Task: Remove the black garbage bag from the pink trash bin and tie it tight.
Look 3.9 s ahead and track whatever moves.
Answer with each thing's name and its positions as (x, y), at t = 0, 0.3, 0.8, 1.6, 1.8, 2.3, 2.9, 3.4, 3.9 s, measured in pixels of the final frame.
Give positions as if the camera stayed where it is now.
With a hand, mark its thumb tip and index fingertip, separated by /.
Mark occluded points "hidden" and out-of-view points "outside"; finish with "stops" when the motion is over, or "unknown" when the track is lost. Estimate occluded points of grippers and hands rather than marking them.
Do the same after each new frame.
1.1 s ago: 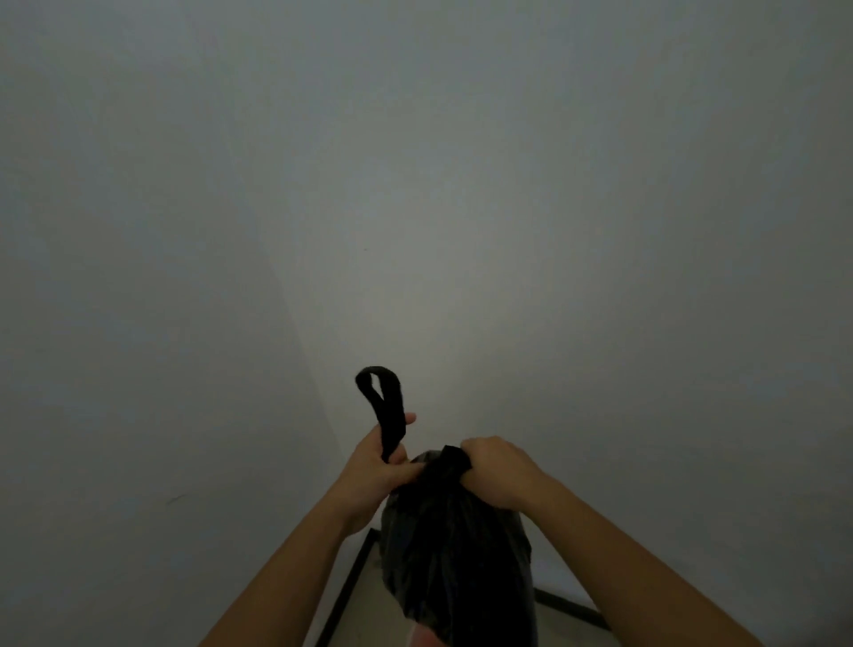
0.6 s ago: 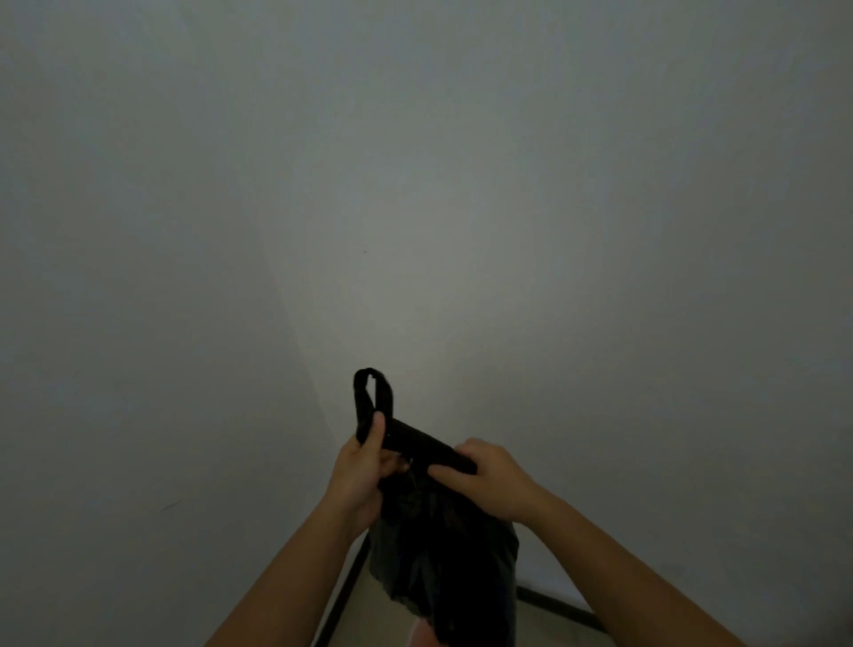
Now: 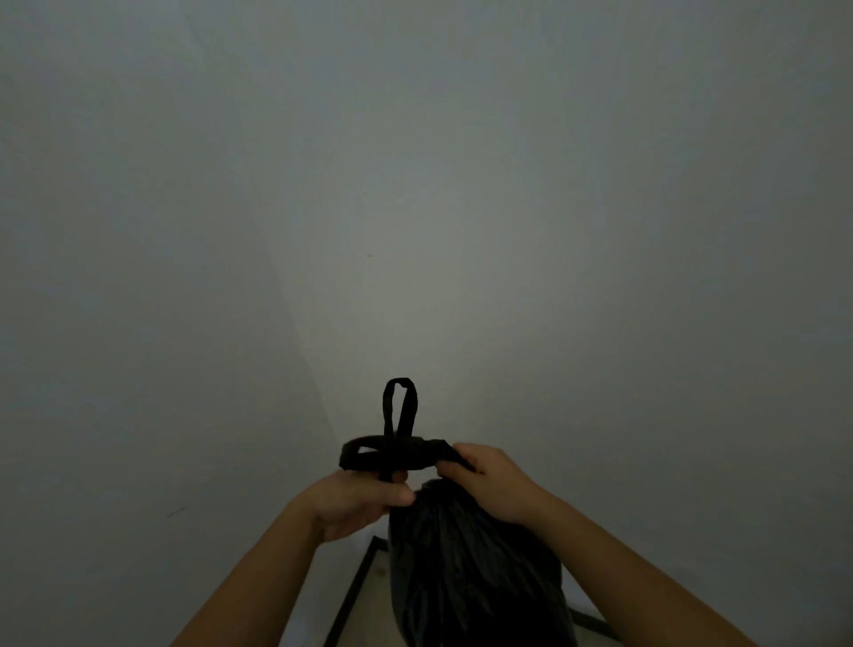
black garbage bag: (477, 560) (442, 548) (437, 577) (392, 498) (411, 524) (423, 534) (428, 535) (404, 529) (423, 532)
left hand: (417, 501)/(412, 481) (405, 435)/(425, 454) (405, 443)/(444, 479) (397, 465)/(355, 462) (394, 485)/(353, 473) (384, 454)/(373, 460) (384, 441)/(400, 441) (392, 458)/(384, 450) (405, 457)/(407, 448)
right hand: (440, 462)/(446, 481) (421, 487)/(432, 493) (414, 393)/(406, 388) (491, 448)/(490, 452) (484, 442)/(485, 448) (427, 480)/(422, 463) (425, 475)/(420, 461) (439, 454)/(437, 449) (429, 444)/(423, 439)

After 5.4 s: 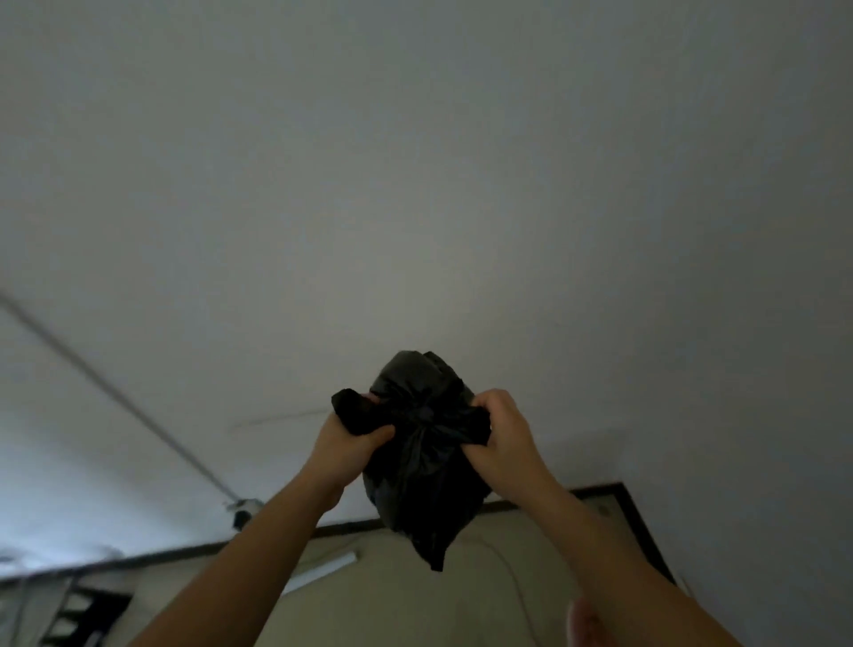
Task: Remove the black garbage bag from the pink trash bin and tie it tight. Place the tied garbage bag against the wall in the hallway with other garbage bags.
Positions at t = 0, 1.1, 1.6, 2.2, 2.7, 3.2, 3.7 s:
black garbage bag: (422, 454) outside outside outside outside outside outside
left hand: (395, 427)/(392, 408) outside outside outside outside outside outside
right hand: (460, 431)/(468, 419) outside outside outside outside outside outside

